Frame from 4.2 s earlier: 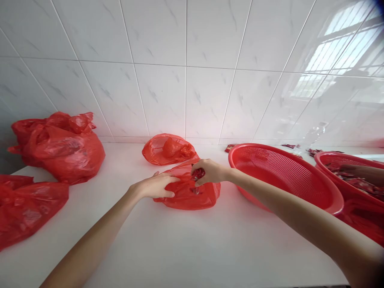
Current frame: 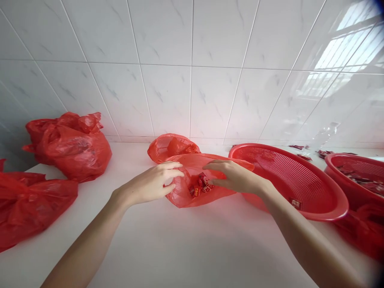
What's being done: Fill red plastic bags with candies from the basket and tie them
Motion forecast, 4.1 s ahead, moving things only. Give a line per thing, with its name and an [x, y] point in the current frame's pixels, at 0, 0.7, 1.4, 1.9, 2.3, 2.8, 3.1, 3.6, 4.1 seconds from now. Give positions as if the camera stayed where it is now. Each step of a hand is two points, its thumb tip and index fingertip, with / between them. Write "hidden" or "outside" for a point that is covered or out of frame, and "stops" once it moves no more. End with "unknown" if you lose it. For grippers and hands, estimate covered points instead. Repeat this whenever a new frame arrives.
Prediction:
red plastic bag: [195, 181] [186, 170] [185, 168] [175, 190] [172, 194] [178, 173] [181, 171] [192, 178] [189, 168]
handful of wrapped candies: [200, 185] hidden hidden [173, 186] [173, 186] hidden hidden hidden hidden
left hand: [176, 183]/[186, 179] [151, 164]/[164, 158] [154, 163]/[164, 157] [153, 162]/[164, 155] [152, 162]/[164, 156] [137, 156]/[156, 150] [138, 147]/[144, 140] [197, 152]/[194, 140] [188, 137]/[185, 131]
right hand: [210, 179]/[199, 172] [223, 166]/[221, 155] [223, 154]/[236, 163] [205, 174]/[209, 156] [194, 234]/[205, 220] [215, 157]/[222, 157] [219, 146]/[225, 146] [198, 142]/[196, 140] [196, 144]/[190, 149]

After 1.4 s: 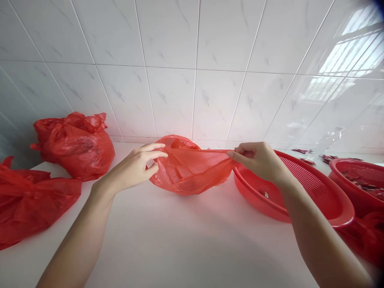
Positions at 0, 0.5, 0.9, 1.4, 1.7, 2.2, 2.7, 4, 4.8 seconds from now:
red plastic bag: [189, 170] [179, 192] [176, 196] [182, 175] [185, 173] [196, 180] [194, 171] [195, 186] [202, 184]
left hand: [159, 164]/[169, 158] [158, 163]/[169, 157] [157, 163]/[169, 158] [143, 157]/[161, 152] [144, 148]/[149, 141] [202, 155]/[200, 142] [194, 139]/[191, 133] [192, 153]/[192, 146] [199, 169]/[202, 156]
right hand: [228, 158]/[241, 167] [210, 177]/[214, 159] [197, 238]/[209, 223] [220, 160]/[227, 161] [224, 149]/[230, 149] [203, 145]/[201, 143] [201, 147]/[195, 152] [193, 152]/[199, 171] [198, 154]/[196, 169]

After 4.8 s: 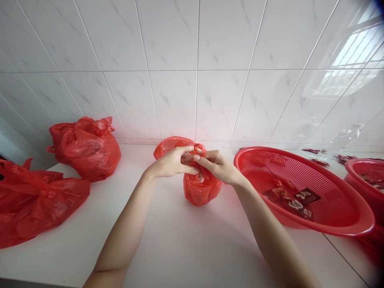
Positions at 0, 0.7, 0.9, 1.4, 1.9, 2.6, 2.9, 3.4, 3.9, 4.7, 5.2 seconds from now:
red plastic bag: [201, 186] [198, 171] [196, 172] [192, 173] [187, 170] [201, 179] [189, 188] [45, 186] hidden hidden hidden
red plastic bag: hidden hidden hidden hidden hidden hidden hidden hidden hidden [181, 149] [191, 152]
left hand: [198, 170]/[202, 157] [194, 150]/[198, 149] [190, 148]/[191, 145] [181, 155]/[181, 151] [181, 143]/[181, 141] [211, 170]/[210, 166] [194, 173]/[196, 173] [65, 186]/[62, 187] [88, 177]/[63, 169] [179, 146]/[180, 145] [188, 152]/[188, 141]
right hand: [196, 155]/[195, 170] [199, 152]/[199, 153] [202, 156]/[200, 156] [212, 187]/[218, 191] [204, 159]/[203, 164] [198, 153]/[199, 158] [184, 171]/[181, 167] [211, 151]/[207, 143] [220, 146]/[218, 140] [214, 153]/[209, 149] [198, 161]/[198, 144]

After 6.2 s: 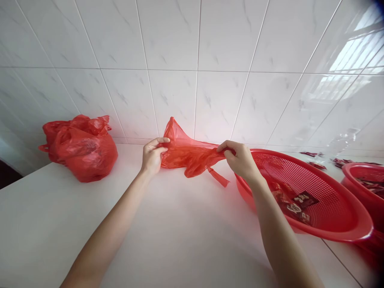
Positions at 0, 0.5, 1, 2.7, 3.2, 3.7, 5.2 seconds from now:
red plastic bag: [189, 154] [206, 167] [204, 174] [195, 184] [191, 187] [191, 194] [194, 187]
left hand: [168, 149]/[168, 140] [195, 169]/[204, 170] [194, 163]/[204, 165] unknown
right hand: [228, 154]/[218, 155] [218, 161]/[206, 152] [217, 165]/[198, 161] [210, 185]/[207, 193] [217, 189]/[211, 189] [214, 193]/[209, 194] [303, 214]/[271, 182]

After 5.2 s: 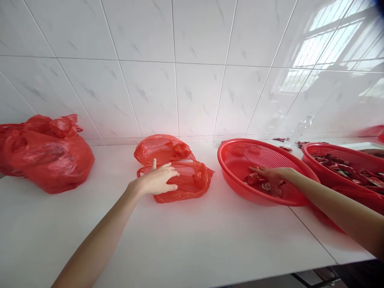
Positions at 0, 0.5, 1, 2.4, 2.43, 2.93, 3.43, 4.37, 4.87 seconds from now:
handful of wrapped candies: [257, 179] [257, 179] [253, 179] [250, 172] [250, 169] [217, 153] [178, 191] stops
left hand: [178, 185]/[181, 179] [177, 186]/[179, 179] [177, 186]/[179, 179] [176, 186]/[177, 177] [176, 185]/[177, 177] [163, 181]/[163, 172] [152, 188]/[161, 177] [170, 184]/[169, 171] [168, 184]/[166, 180]
right hand: [276, 190]/[250, 167] [259, 185]/[252, 169] [258, 190]/[249, 176] [252, 180]/[249, 176] [252, 180]/[249, 176] [215, 162]/[216, 155] [183, 189]/[183, 176] unknown

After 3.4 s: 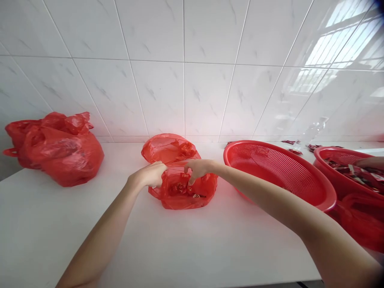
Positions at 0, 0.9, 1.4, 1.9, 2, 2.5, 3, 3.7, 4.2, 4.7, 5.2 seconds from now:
red plastic bag: [185, 187] [188, 185] [189, 185] [185, 189] [185, 190] [186, 186] [180, 167] [178, 172] [181, 164] [181, 174] [182, 177]
few wrapped candies: hidden hidden [261, 176] [199, 172] [186, 184] hidden hidden hidden hidden hidden hidden
left hand: [159, 186]/[167, 176] [177, 183]/[175, 170] [175, 183]/[172, 178] [167, 187]/[173, 177] [163, 188]/[172, 177] [158, 183]/[167, 175] [154, 140]/[154, 135] [163, 136]/[162, 133] [157, 139]/[156, 128] [165, 142]/[166, 138] [173, 147]/[175, 137]

